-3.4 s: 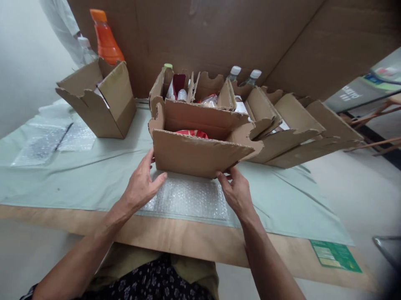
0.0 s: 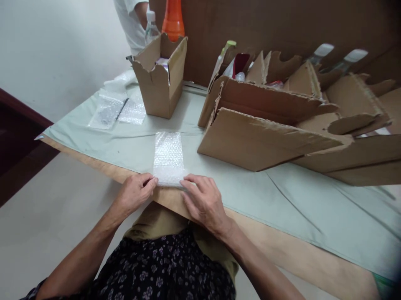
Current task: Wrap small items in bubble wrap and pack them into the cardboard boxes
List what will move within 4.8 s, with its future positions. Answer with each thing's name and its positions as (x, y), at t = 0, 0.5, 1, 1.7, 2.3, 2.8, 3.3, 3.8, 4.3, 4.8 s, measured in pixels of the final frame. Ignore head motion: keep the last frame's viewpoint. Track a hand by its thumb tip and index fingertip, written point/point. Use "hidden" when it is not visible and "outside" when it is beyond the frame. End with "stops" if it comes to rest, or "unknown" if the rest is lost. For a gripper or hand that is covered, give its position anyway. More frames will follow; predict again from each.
bubble wrap sheet: (169, 161) (172, 168) (170, 166) (174, 165) (186, 199) (283, 189) (284, 164) (285, 146) (286, 132) (299, 169)
cardboard box with red snack packets: (260, 129) (260, 129) (260, 129) (260, 129) (260, 129) (260, 129) (259, 134) (259, 133) (268, 126) (261, 170)
left hand: (157, 179)/(150, 193) (161, 192)/(168, 186) (161, 179)/(164, 174) (156, 181)/(156, 172) (191, 197)/(190, 190) (219, 145)/(224, 111) (220, 143)/(228, 140) (216, 148)/(227, 140) (217, 144)/(203, 102) (204, 183)/(199, 162)
right hand: (184, 189)/(179, 180) (183, 187)/(172, 186) (183, 185)/(177, 183) (184, 173)/(179, 169) (201, 208)/(204, 183) (308, 204)/(311, 200) unknown

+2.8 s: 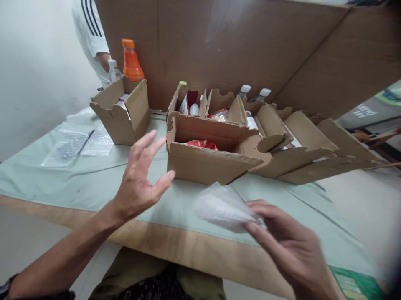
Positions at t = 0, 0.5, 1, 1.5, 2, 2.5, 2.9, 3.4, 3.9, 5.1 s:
bubble wrap sheet: (224, 208) (226, 183) (227, 166) (228, 152) (238, 185) (253, 160) stops
cardboard box with red snack packets: (212, 154) (208, 157) (207, 156) (210, 151) (214, 189) (237, 161) (238, 161) (238, 161) (238, 161) (227, 167)
cardboard box with white and purple packs: (123, 111) (123, 111) (123, 111) (123, 111) (123, 111) (123, 111) (123, 111) (128, 126) (141, 155) (96, 161)
left hand: (170, 174)/(168, 145) (177, 169)/(181, 166) (175, 174)/(181, 166) (174, 170)/(155, 135) (168, 211)/(163, 189) (199, 179)/(193, 149) (126, 140)/(116, 114) (125, 139)/(127, 142) (178, 184)/(182, 188) unknown

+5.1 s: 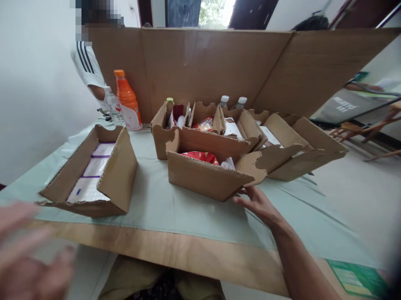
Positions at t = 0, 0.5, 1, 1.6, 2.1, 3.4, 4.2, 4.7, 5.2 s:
bubble wrap sheet: (228, 164) (212, 187) (173, 194) (127, 171) hidden hidden hidden hidden hidden
cardboard box with red snack packets: (208, 168) (195, 175) (159, 181) (124, 160) (142, 130) stops
cardboard box with white and purple packs: (95, 173) (95, 173) (95, 173) (95, 173) (95, 173) (117, 163) (189, 154) stops
right hand: (232, 196)/(230, 182) (221, 215)/(217, 191) unknown

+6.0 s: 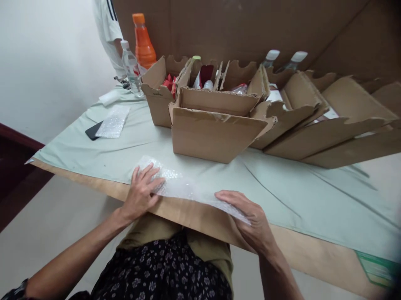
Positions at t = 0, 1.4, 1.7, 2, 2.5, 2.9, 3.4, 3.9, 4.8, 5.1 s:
long bubble wrap sheet: (191, 188) (201, 178) (197, 178) (194, 181) (165, 191) (158, 167) (159, 166) (162, 173) (156, 163) (158, 168)
left hand: (155, 187)/(164, 178) (181, 192)/(188, 176) (157, 174)/(154, 168) (149, 166)/(146, 160) (152, 149)/(152, 133) (150, 189)/(152, 171) (155, 189)/(154, 169) (152, 195)/(162, 189) (157, 204)/(147, 167) (150, 193)/(138, 168)
right hand: (229, 204)/(215, 199) (262, 193)/(255, 184) (243, 179)/(244, 179) (244, 198)/(244, 195) (181, 226)/(174, 215) (176, 182)/(176, 171) (172, 191)/(165, 191) (167, 199)/(165, 188) (168, 176)/(164, 183) (163, 154)/(162, 158)

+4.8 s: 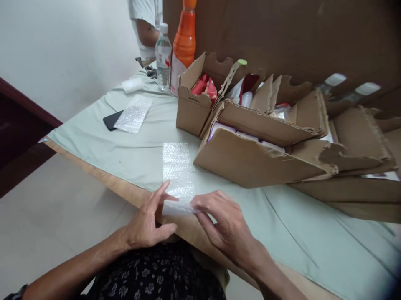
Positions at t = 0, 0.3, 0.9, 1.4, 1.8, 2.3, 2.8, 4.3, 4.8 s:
long bubble wrap sheet: (178, 179) (177, 183) (177, 177) (177, 178) (187, 187) (193, 201) (201, 207) (267, 144) (263, 142)
left hand: (171, 222)/(167, 181) (164, 209)/(157, 180) (167, 195)/(172, 191) (164, 164)/(168, 155) (172, 170)/(173, 163) (175, 196)/(178, 177) (179, 193)/(178, 175) (257, 136)/(239, 138) (229, 145)/(217, 121)
right hand: (195, 206)/(189, 211) (185, 168)/(183, 172) (179, 160)/(173, 154) (189, 202)/(179, 192) (214, 205)/(200, 200) (213, 220)/(204, 207) (225, 218)/(226, 220) (297, 149)/(292, 159) (298, 178)/(296, 157)

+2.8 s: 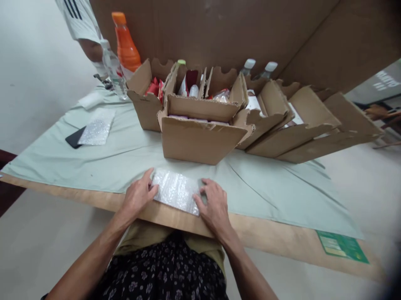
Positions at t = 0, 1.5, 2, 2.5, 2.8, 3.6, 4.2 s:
cardboard box with white and purple packs: (202, 132) (202, 132) (202, 132) (148, 150) (190, 156) (92, 143) (114, 95)
long bubble wrap sheet: (177, 191) (207, 121) (204, 120) (152, 143) (187, 149) (86, 138) (112, 84)
left hand: (155, 184)/(153, 170) (198, 116)/(185, 121) (177, 128)/(168, 112) (125, 162)/(113, 141) (155, 166)/(138, 140) (111, 168)/(50, 161) (129, 116)/(93, 103)
right hand: (198, 192)/(200, 194) (228, 118)/(228, 127) (232, 139)/(233, 125) (192, 172)/(204, 142) (217, 168)/(223, 145) (128, 125)/(133, 115) (137, 147)/(134, 141)

